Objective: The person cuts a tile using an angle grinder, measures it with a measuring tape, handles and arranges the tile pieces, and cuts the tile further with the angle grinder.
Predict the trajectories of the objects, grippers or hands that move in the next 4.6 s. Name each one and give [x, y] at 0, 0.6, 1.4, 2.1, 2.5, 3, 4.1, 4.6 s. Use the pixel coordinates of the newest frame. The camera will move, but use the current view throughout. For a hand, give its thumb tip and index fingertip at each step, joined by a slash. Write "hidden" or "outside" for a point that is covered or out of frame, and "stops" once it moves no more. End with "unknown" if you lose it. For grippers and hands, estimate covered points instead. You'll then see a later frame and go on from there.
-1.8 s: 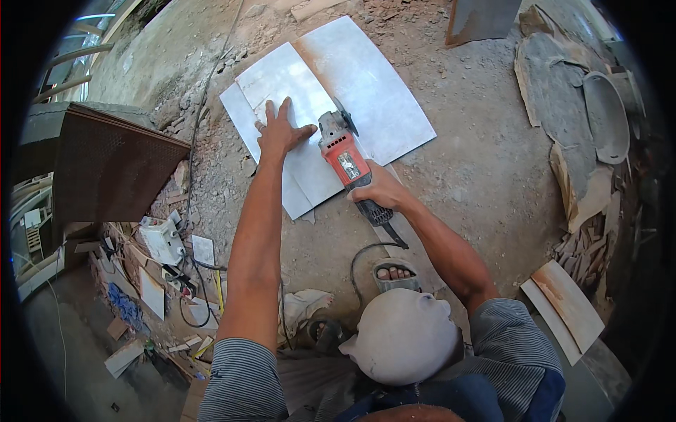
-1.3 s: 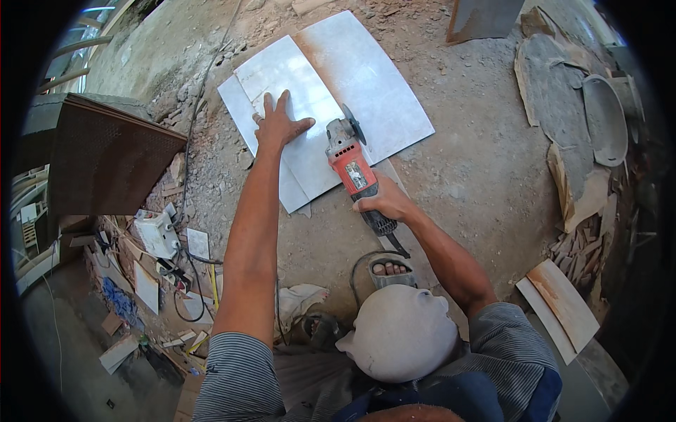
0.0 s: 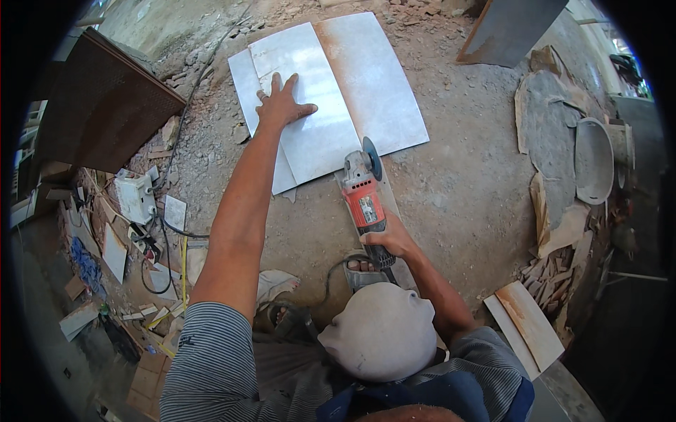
red angle grinder: [367, 207] [432, 205] [427, 202] [382, 123] [346, 88] [332, 66] [343, 69] [329, 47]
narrow white tile piece: [304, 101] [306, 97] [272, 103] [240, 109] [248, 97] stops
right hand: [363, 239]/[366, 213] [424, 236]/[423, 216] [421, 236]/[416, 216] [377, 156]/[380, 134] [343, 117]/[347, 103] [327, 90]/[331, 81] [340, 94]/[343, 84] [326, 69]/[328, 61]

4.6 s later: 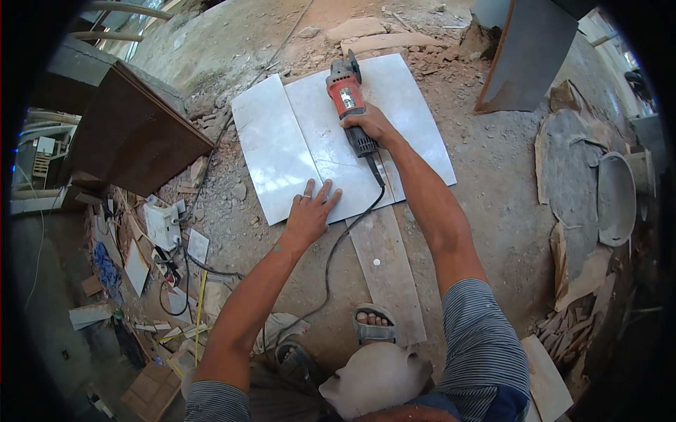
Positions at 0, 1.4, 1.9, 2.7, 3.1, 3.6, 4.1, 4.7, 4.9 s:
red angle grinder: [348, 100] [336, 88] [342, 102] [362, 149] [367, 167] [373, 184] [379, 204] [391, 233] [395, 239]
left hand: [323, 229]/[339, 191] [321, 218]/[340, 192] [323, 223]/[341, 189] [322, 220]/[340, 187] [321, 218]/[339, 186] [321, 213]/[341, 186] [321, 213]/[341, 186] [326, 217]/[341, 184] [324, 205]/[342, 184]
right hand: [344, 123]/[347, 115] [329, 106]/[333, 101] [336, 122]/[340, 119] [358, 177]/[361, 165] [364, 196]/[368, 182] [370, 213]/[373, 194] [376, 234]/[379, 214] [387, 264]/[390, 238] [391, 272]/[391, 245]

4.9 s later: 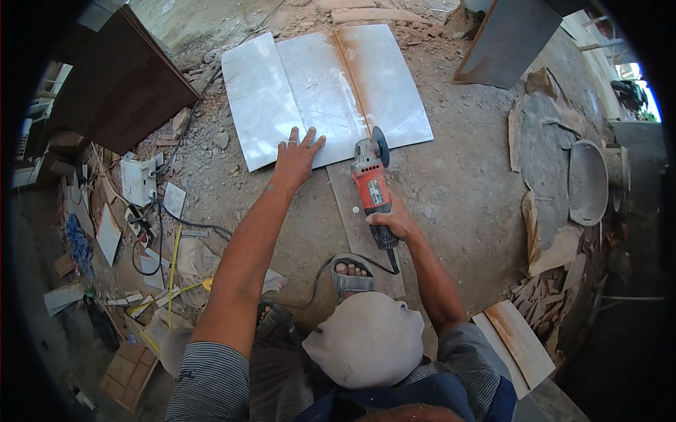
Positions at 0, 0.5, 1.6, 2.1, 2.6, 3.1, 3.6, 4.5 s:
red angle grinder: [374, 190] [348, 80] [325, 48] [326, 51] [338, 80] [328, 52] [326, 48] [330, 59]
left hand: [303, 158]/[323, 139] [302, 163]/[321, 142] [299, 172]/[323, 142] [304, 171]/[322, 143] stops
right hand: [370, 221]/[369, 197] [344, 106]/[347, 95] [316, 65]/[318, 61] [319, 68]/[323, 66] [333, 103]/[336, 97] [321, 68]/[324, 65] [320, 65]/[323, 64] [325, 77]/[327, 74]

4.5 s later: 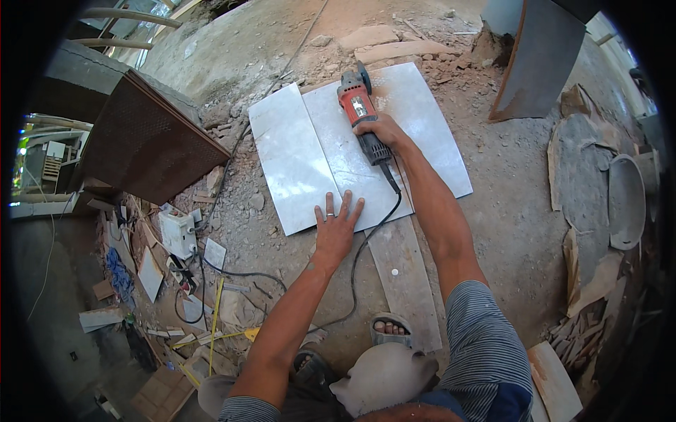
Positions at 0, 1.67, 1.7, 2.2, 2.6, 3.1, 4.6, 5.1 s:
red angle grinder: [360, 110] [374, 140] [375, 144] [396, 202] [381, 154] [402, 212] [355, 95] [358, 100]
right hand: [357, 130]/[359, 125] [371, 167]/[373, 159] [372, 171]/[375, 162] [393, 233]/[395, 208] [378, 182]/[380, 170] [401, 243]/[402, 221] [352, 115]/[354, 109] [354, 121]/[357, 117]

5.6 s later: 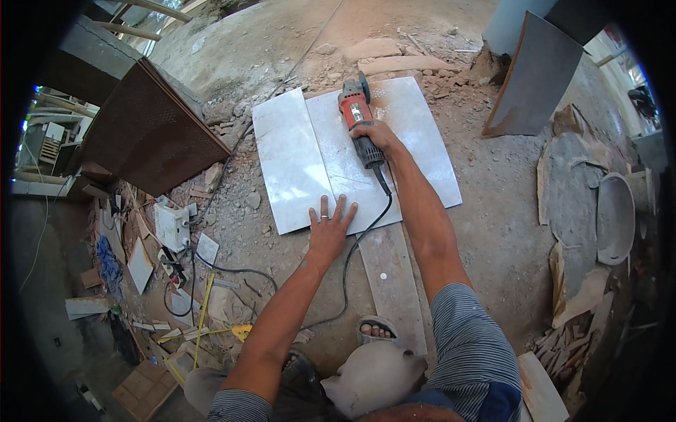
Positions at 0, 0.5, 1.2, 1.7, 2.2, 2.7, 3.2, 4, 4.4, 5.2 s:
red angle grinder: [358, 115] [361, 130] [363, 133] [366, 143] [369, 149] [371, 157] [372, 158] [378, 176] [375, 168] [378, 176]
right hand: [353, 133]/[355, 131] [358, 152]/[361, 149] [360, 156]/[362, 153] [364, 167]/[366, 162] [366, 173]/[368, 167] [368, 183]/[370, 175] [369, 183]/[371, 174] [374, 202]/[378, 190] [372, 194]/[375, 184] [375, 201]/[378, 191]

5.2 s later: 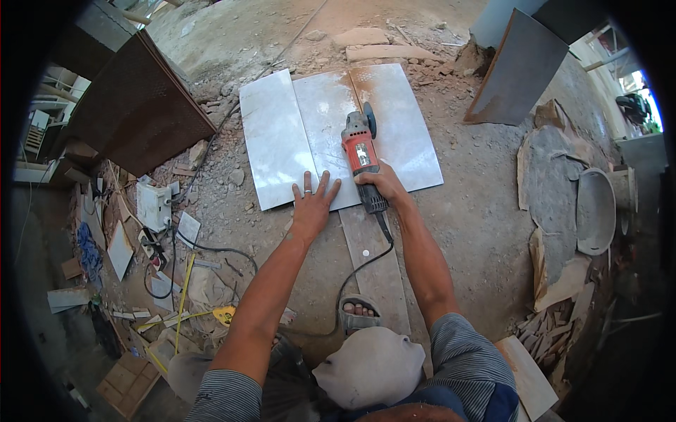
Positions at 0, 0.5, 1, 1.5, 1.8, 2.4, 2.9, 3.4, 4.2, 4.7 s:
red angle grinder: [362, 155] [365, 163] [371, 185] [367, 169] [367, 170] [369, 182] [372, 188] [374, 200] [375, 198] [376, 207]
right hand: [359, 179]/[362, 170] [360, 188]/[364, 176] [368, 213]/[371, 195] [363, 194]/[367, 181] [364, 196]/[366, 184] [365, 208]/[368, 194] [368, 214]/[370, 199] [372, 228]/[374, 210] [371, 225]/[373, 207] [372, 233]/[374, 213]

